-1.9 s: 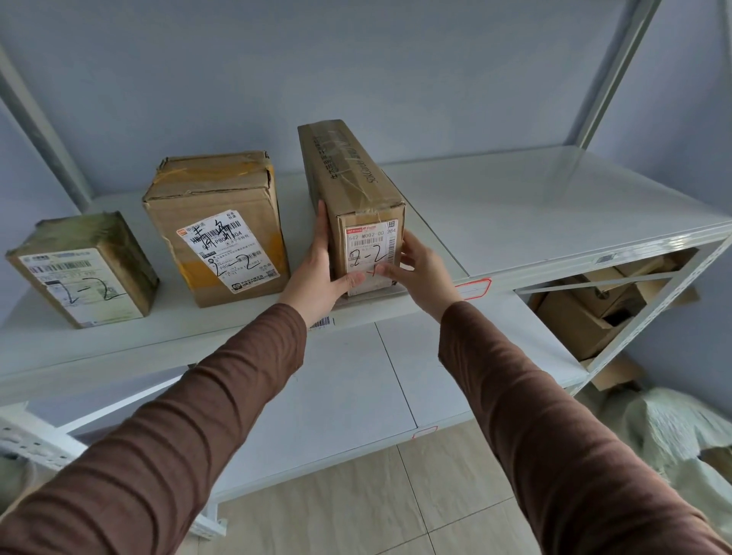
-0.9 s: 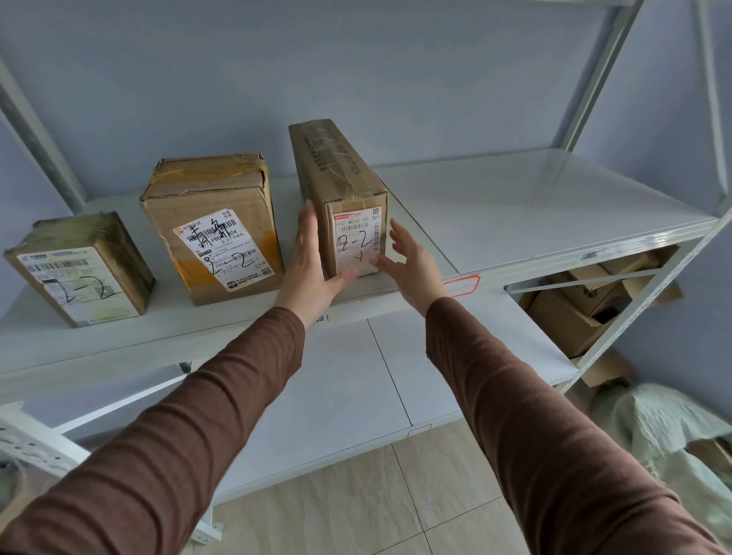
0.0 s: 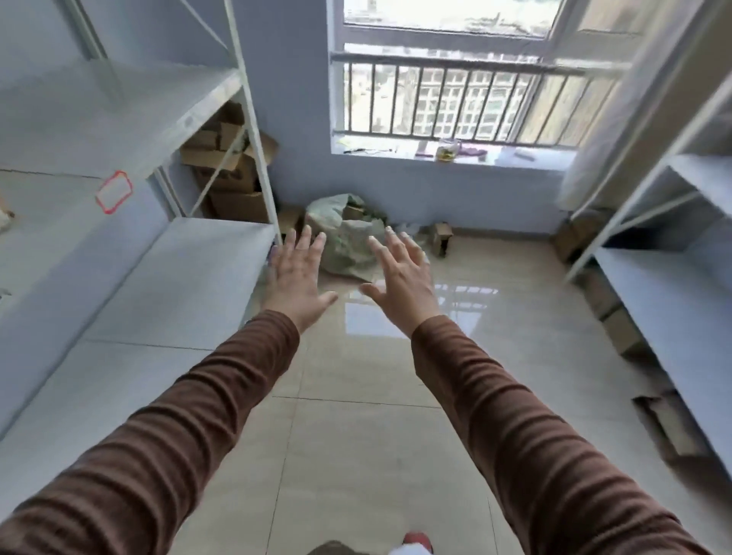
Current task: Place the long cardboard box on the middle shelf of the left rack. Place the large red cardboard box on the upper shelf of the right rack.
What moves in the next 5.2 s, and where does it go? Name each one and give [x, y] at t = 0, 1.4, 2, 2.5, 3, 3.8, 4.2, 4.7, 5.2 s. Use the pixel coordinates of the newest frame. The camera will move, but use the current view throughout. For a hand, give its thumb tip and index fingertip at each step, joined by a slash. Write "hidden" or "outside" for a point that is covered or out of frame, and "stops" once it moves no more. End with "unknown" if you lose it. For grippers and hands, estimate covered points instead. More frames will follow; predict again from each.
left hand: [336, 288]/[317, 229] outside outside outside outside outside/[730, 240] outside/[727, 196] outside/[723, 150] [715, 158]/[712, 139]
right hand: [362, 286]/[374, 238] outside outside outside outside outside outside outside outside

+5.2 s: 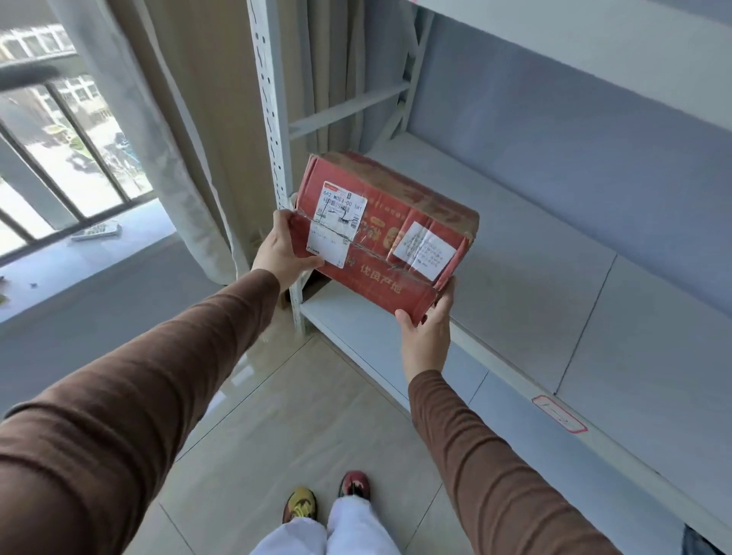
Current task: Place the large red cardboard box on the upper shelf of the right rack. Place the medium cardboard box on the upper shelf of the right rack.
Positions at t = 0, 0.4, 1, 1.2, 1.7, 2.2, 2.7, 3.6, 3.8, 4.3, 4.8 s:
red printed cardboard box: [380, 231] [378, 207] [385, 186] stops
left hand: [323, 259]/[297, 222] [322, 238]/[300, 211] [334, 215]/[315, 189] [335, 214]/[316, 187] [337, 226]/[302, 186] [378, 325]/[354, 272] [526, 519]/[528, 436] outside outside outside outside
right hand: [401, 313]/[452, 277] [389, 285]/[429, 261] [391, 258]/[433, 232] [390, 257]/[432, 232] [389, 259]/[436, 239] [425, 341]/[470, 320] outside/[647, 534] outside outside outside outside

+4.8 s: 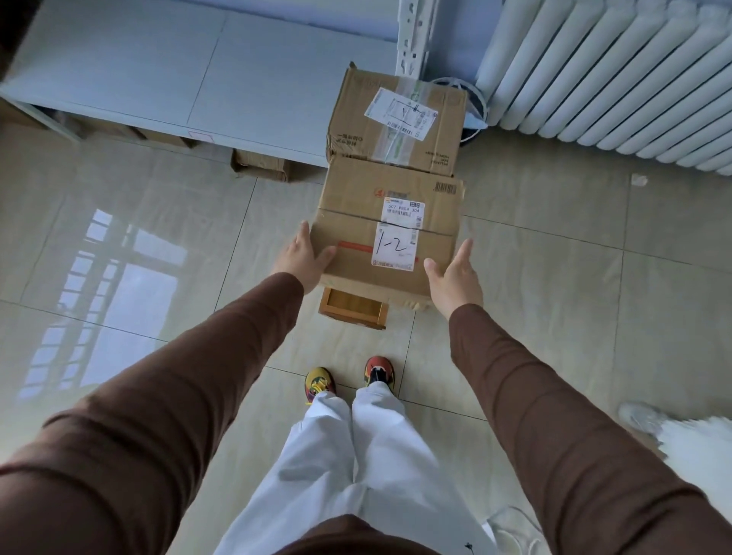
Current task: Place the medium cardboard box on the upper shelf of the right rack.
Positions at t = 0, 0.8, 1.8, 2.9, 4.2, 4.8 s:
medium cardboard box labeled 1-2: [387, 231] [275, 202] outside outside outside outside
left hand: [334, 245]/[305, 222] [208, 254]/[175, 232] outside outside outside outside
right hand: [431, 259]/[473, 239] [324, 244]/[363, 210] outside outside outside outside

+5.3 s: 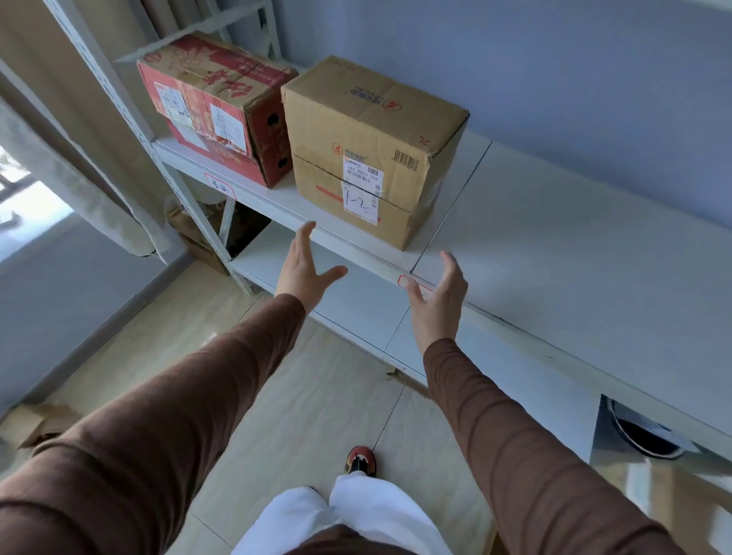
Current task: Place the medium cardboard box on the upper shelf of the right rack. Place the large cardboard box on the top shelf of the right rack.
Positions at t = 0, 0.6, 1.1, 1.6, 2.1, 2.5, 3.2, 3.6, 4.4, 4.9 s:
taped cardboard box labeled 1-1: [669, 503] [669, 503] [669, 503] [669, 503] [669, 503] [675, 515] [683, 526] outside hidden hidden
left hand: [345, 271]/[313, 226] [428, 474]/[417, 394] outside outside outside outside/[648, 530] outside outside unknown
right hand: [411, 281]/[443, 257] [473, 496]/[515, 445] outside outside outside outside outside outside unknown

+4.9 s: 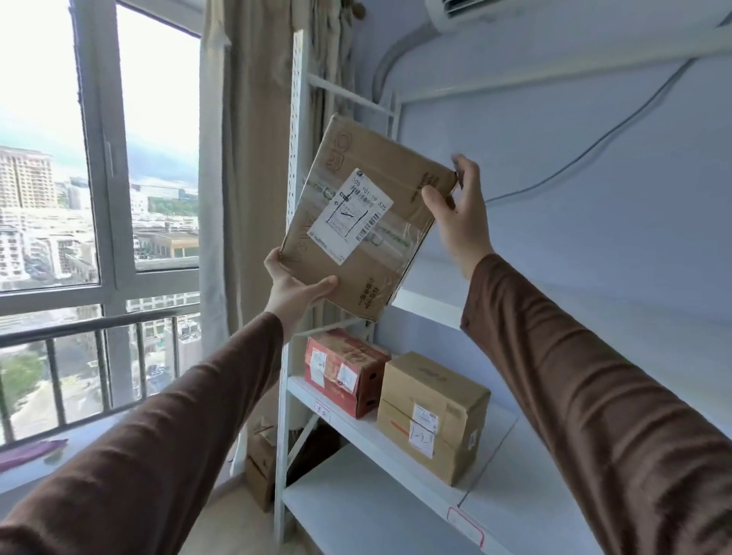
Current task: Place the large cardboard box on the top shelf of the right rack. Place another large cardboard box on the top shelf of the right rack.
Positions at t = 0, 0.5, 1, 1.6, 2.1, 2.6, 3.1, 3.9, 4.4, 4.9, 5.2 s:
taped cardboard box labeled 1-1: [364, 217] [343, 225] [356, 224] [365, 224] [371, 225] [370, 223] [367, 234] stops
left hand: [335, 283]/[291, 252] [332, 269]/[307, 255] [340, 266]/[323, 249] [340, 259]/[331, 249] [347, 259]/[337, 251] [346, 257]/[335, 244] [365, 278]/[354, 246] [520, 502]/[511, 422] outside outside unknown
right hand: [426, 190]/[447, 163] [360, 199]/[385, 170] [355, 250]/[379, 224] [358, 260]/[380, 230] [367, 260]/[389, 232] [365, 259]/[392, 234] [379, 283]/[400, 259] [545, 505]/[584, 457] outside outside unknown

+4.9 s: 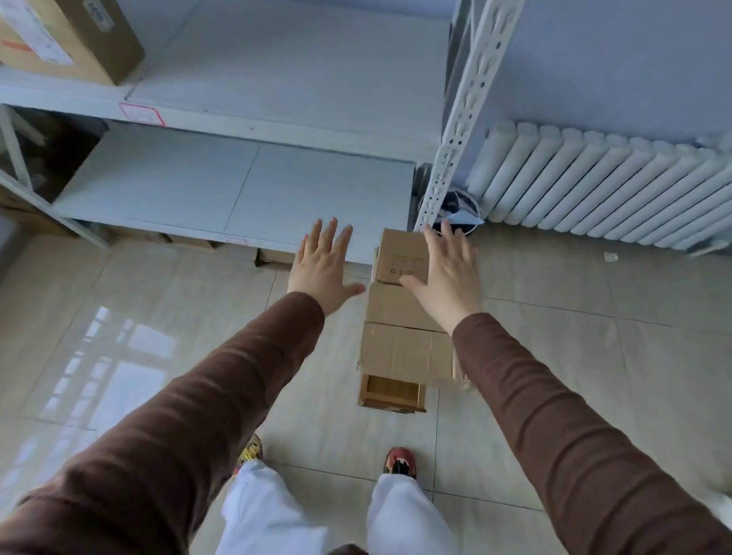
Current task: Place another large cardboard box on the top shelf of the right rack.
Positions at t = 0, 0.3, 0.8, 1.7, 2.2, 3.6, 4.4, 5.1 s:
plain creased cardboard box: [412, 334] [412, 334] [424, 335] [369, 323] [101, 253] hidden hidden hidden
left hand: [364, 281]/[344, 221] [390, 337]/[367, 288] [385, 344]/[359, 330] [319, 358]/[294, 329] [5, 327]/outside unknown
right hand: [404, 272]/[431, 224] [444, 320]/[463, 282] [457, 344]/[484, 324] [400, 341]/[427, 331] [233, 230]/[237, 235] unknown

